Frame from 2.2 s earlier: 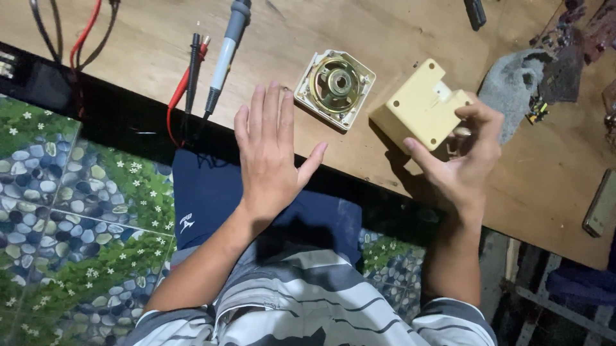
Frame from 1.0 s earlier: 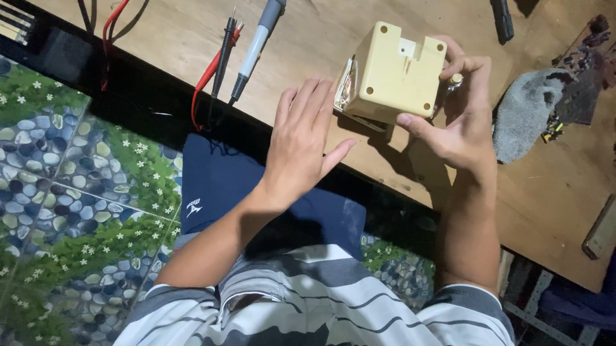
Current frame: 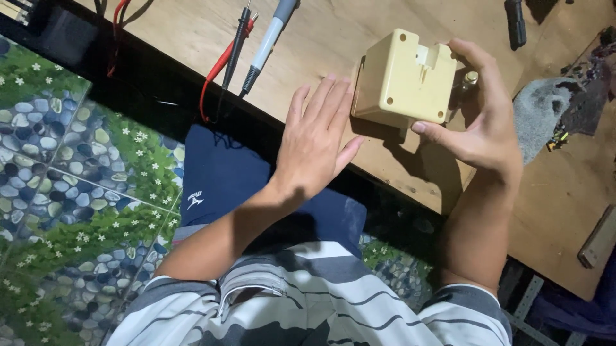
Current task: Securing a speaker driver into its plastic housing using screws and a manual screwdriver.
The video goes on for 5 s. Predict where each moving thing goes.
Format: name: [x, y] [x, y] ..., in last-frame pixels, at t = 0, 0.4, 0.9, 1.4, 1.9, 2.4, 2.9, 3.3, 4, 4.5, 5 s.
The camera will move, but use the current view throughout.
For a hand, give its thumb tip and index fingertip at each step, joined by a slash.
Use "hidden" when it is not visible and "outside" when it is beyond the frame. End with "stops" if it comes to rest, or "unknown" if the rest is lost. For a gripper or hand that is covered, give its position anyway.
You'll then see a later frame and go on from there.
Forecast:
cream plastic speaker housing: [406, 80] [404, 79] [409, 75] [415, 77] [418, 71] [416, 72] [411, 67] [413, 67] [419, 68] [416, 70] [419, 65]
clear-handled screwdriver: [469, 84] [469, 84] [469, 84] hidden hidden hidden hidden hidden hidden [493, 106] [445, 103]
small screw: hidden hidden hidden hidden hidden [471, 52] [400, 108] [404, 106] hidden hidden hidden
left hand: [363, 135]/[348, 87] [364, 135]/[349, 89] [399, 138]/[378, 46] [420, 118]/[401, 27] [414, 116]/[398, 25] [413, 109]/[396, 27] [387, 95]/[394, 25] [384, 92]/[396, 25] [420, 107]/[393, 27] [420, 107]/[390, 27] [396, 92]/[395, 24]
right hand: [414, 127]/[451, 44] [408, 127]/[451, 46] [405, 126]/[449, 41] [490, 69]/[495, 54] [446, 75]/[452, 63] [474, 58]/[472, 54] [405, 111]/[403, 105] [405, 109]/[407, 100] [495, 81]/[512, 60] [510, 102]/[566, 80] [441, 105]/[473, 90]

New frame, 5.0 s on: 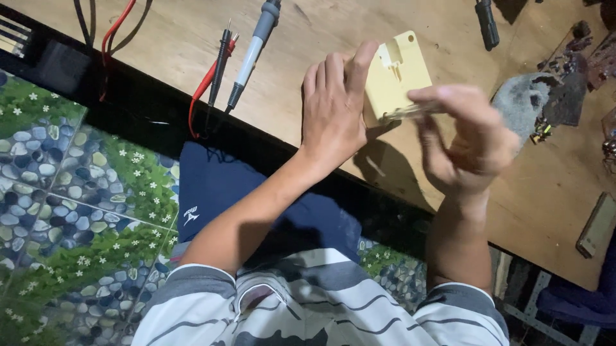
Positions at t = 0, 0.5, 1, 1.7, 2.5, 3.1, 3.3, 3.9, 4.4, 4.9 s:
cream plastic speaker housing: [398, 77] [395, 74] [401, 66] [420, 54] [416, 53] [418, 45] [417, 45] [418, 42] stops
clear-handled screwdriver: [422, 109] [413, 105] [432, 102] [453, 101] [459, 115] [461, 121] [457, 115] [459, 112] [456, 113] [453, 106]
left hand: [380, 103]/[370, 42] [394, 102]/[367, 37] [366, 98]/[389, 19] [386, 88]/[416, 4] [391, 86]/[398, 10] [387, 85]/[400, 1] [391, 83]/[401, 3] [380, 77]/outside [383, 79]/[402, 2] [387, 79]/outside
right hand: [418, 111]/[442, 94] [400, 116]/[437, 79] [418, 100]/[459, 66] [417, 114]/[480, 66] [435, 119]/[489, 71] [440, 114]/[488, 74] [435, 112]/[483, 76] [431, 115]/[490, 76] [436, 108]/[487, 74] [425, 108]/[485, 70]

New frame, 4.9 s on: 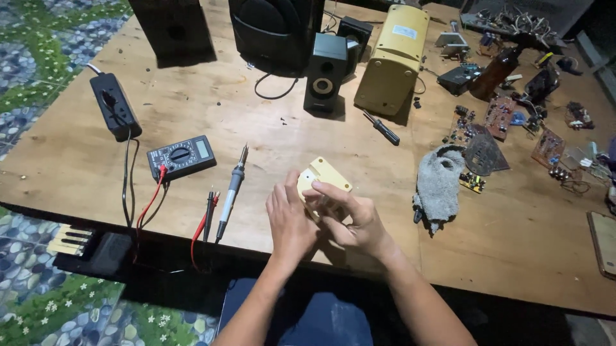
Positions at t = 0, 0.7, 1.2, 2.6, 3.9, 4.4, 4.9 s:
cream plastic speaker housing: [323, 183] [321, 182] [320, 180] [318, 182] [328, 202] stops
left hand: [321, 209]/[297, 171] [319, 209]/[295, 170] [323, 210]/[295, 169] [320, 208]/[293, 170] [330, 229]/[306, 189] [330, 224]/[305, 188] [328, 222]/[306, 186]
right hand: [315, 210]/[310, 181] [314, 204]/[311, 183] [313, 203]/[309, 185] [316, 205]/[308, 181] [324, 221]/[324, 210] [326, 216]/[323, 203] [324, 215]/[318, 201]

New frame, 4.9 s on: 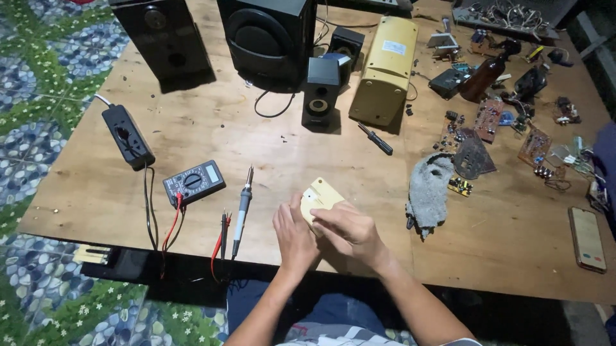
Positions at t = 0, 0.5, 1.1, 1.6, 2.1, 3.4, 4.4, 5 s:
clear-handled screwdriver: hidden hidden hidden hidden hidden hidden [359, 177] [359, 196]
left hand: [322, 223]/[301, 192] [316, 223]/[298, 191] [318, 222]/[299, 190] [317, 225]/[298, 190] [317, 225]/[297, 189] [317, 225]/[296, 190] [330, 223]/[287, 183] [321, 222]/[283, 182]
right hand: [315, 223]/[309, 211] [316, 221]/[310, 211] [314, 223]/[310, 210] [315, 223]/[311, 212] [316, 224]/[310, 215] [315, 226]/[309, 215] [359, 183]/[355, 168] [299, 233]/[325, 176]

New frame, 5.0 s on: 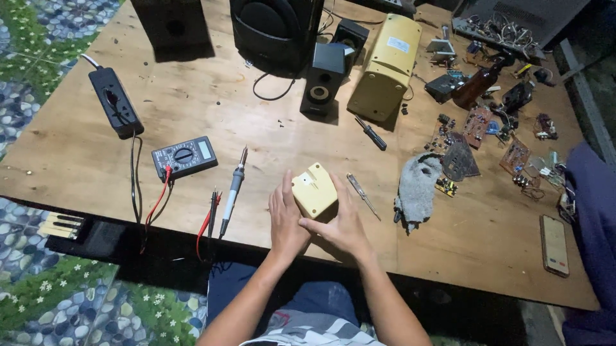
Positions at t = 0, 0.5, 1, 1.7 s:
cream plastic speaker housing: [314, 191] [317, 190] [354, 174] [361, 153]
left hand: [317, 218]/[287, 173] [308, 220]/[284, 172] [325, 222]/[297, 179] [324, 216]/[305, 189]
right hand: [298, 225]/[330, 172] [301, 216]/[334, 174] [365, 178]/[375, 161] [391, 157]/[363, 151]

